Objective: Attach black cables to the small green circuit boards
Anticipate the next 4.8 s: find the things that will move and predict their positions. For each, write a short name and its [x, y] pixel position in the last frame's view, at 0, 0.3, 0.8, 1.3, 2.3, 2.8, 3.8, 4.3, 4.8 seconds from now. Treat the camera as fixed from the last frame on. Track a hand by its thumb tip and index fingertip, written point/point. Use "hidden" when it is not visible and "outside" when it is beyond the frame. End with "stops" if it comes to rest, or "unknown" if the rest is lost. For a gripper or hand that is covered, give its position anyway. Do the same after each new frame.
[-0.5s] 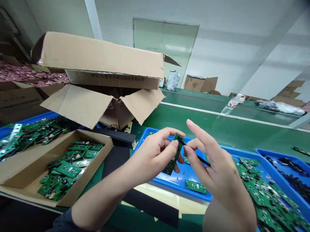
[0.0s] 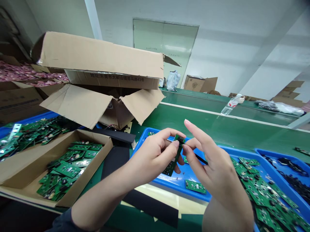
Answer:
small green circuit board: [174, 157] [174, 157] [175, 158] [175, 158] [171, 163] [168, 165] [173, 151] [167, 132] [161, 127]
black flat cable strip: [201, 159] [201, 157] [207, 154] [207, 152] [186, 149] [184, 150] [196, 147] [198, 151] [175, 170]
left hand: [182, 142]/[185, 141] [183, 140]/[185, 141] [184, 141]/[190, 142] [184, 140]/[187, 146] [187, 148]/[184, 165] [185, 152]/[173, 173] [188, 154]/[186, 163] [175, 139]/[177, 127] [166, 134]/[169, 119]
right hand: [187, 151]/[186, 123] [188, 149]/[187, 121] [193, 146]/[191, 123] [193, 147]/[187, 137] [196, 149]/[189, 152] [195, 151]/[186, 148] [195, 155]/[194, 135] [211, 167]/[212, 151] [229, 157]/[218, 149]

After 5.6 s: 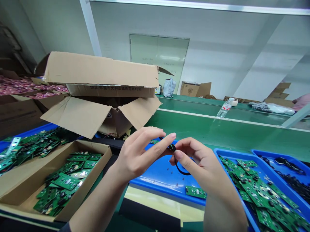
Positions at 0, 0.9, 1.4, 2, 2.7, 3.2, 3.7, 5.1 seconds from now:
small green circuit board: [167, 144] [168, 149] [168, 148] [172, 147] [169, 156] [170, 159] [170, 139] [169, 160]
black flat cable strip: [178, 168] [195, 177] [186, 167] [188, 153] [176, 141] [175, 142] [174, 147] [198, 155]
left hand: [167, 148]/[173, 137] [172, 159]/[174, 140] [172, 154]/[172, 137] [173, 156]/[186, 138] [171, 141]/[181, 134] [172, 143]/[185, 138] [170, 145]/[179, 127] [171, 145]/[182, 137]
right hand: [175, 153]/[172, 153] [174, 156]/[178, 163] [176, 157]/[180, 165] [176, 151]/[177, 150] [179, 146]/[180, 142] [181, 148]/[180, 149] [177, 150]/[175, 153] [181, 149]/[179, 148]

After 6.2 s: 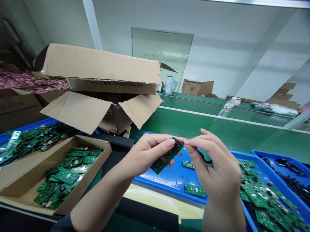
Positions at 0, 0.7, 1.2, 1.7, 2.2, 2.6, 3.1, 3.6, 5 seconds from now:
small green circuit board: [167, 157] [168, 151] [168, 141] [165, 134] [170, 137] [174, 145] [173, 152] [175, 153] [168, 153]
black flat cable strip: [203, 159] [193, 145] [201, 142] [181, 174] [178, 175] [189, 187] [197, 197] [195, 201] [195, 198]
left hand: [178, 142]/[188, 147] [176, 158]/[188, 144] [169, 143]/[175, 135] [162, 136]/[170, 131] [167, 141]/[176, 138] [171, 147]/[178, 139] [169, 151]/[181, 145] [173, 157]/[183, 146] [174, 165]/[177, 148]
right hand: [189, 147]/[186, 147] [196, 152]/[189, 139] [185, 151]/[182, 150] unknown

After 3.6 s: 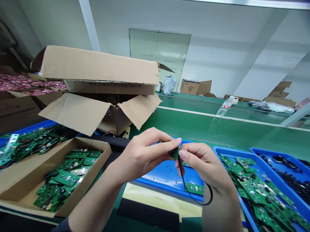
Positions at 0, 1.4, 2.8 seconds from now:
small green circuit board: [174, 153] [168, 153] [174, 145]
black flat cable strip: [194, 198] [194, 196] [190, 100]
left hand: [172, 156]/[182, 145] [173, 165]/[176, 148] [181, 153]/[182, 139]
right hand: [177, 154]/[181, 173] [174, 159]/[178, 167] [179, 144]/[206, 110]

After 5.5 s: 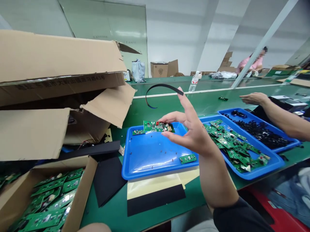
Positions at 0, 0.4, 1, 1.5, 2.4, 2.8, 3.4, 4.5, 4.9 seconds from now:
small green circuit board: [159, 127] [162, 132] [159, 127] [159, 132] [131, 135] [136, 136] [135, 136] [129, 138] [139, 136]
black flat cable strip: [159, 85] [161, 87] [170, 83] [160, 90] [151, 141] [149, 159] [149, 162] [149, 156] [157, 150]
right hand: [163, 134]/[176, 88] [168, 139]/[179, 91] [176, 124]/[186, 89] [170, 124]/[176, 94] [170, 130]/[164, 126] [169, 131]/[160, 130] [167, 129]/[153, 122] [164, 125]/[157, 114] [161, 128]/[161, 131]

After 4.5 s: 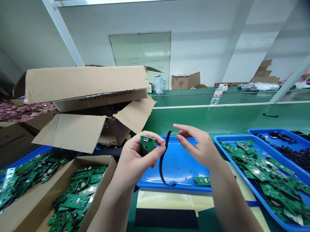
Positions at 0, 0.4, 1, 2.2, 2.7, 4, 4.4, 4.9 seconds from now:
small green circuit board: [147, 146] [155, 145] [161, 152] [165, 156] [166, 156] [167, 143] [174, 146] [173, 149]
black flat cable strip: [161, 164] [168, 161] [187, 151] [178, 146] [190, 146] [185, 135] [180, 135] [183, 134]
left hand: [165, 147]/[162, 145] [172, 146]/[169, 142] [164, 139]/[175, 133] [170, 142]/[179, 139] [171, 142]/[174, 155] [167, 144]/[175, 154] [174, 149]/[183, 142] [178, 156]/[184, 139]
right hand: [178, 138]/[173, 127] [174, 142]/[174, 144] [178, 150]/[178, 154] [176, 145]/[177, 151] [179, 144]/[176, 143] [200, 145]/[197, 147] [183, 143]/[181, 147] [186, 143]/[184, 147]

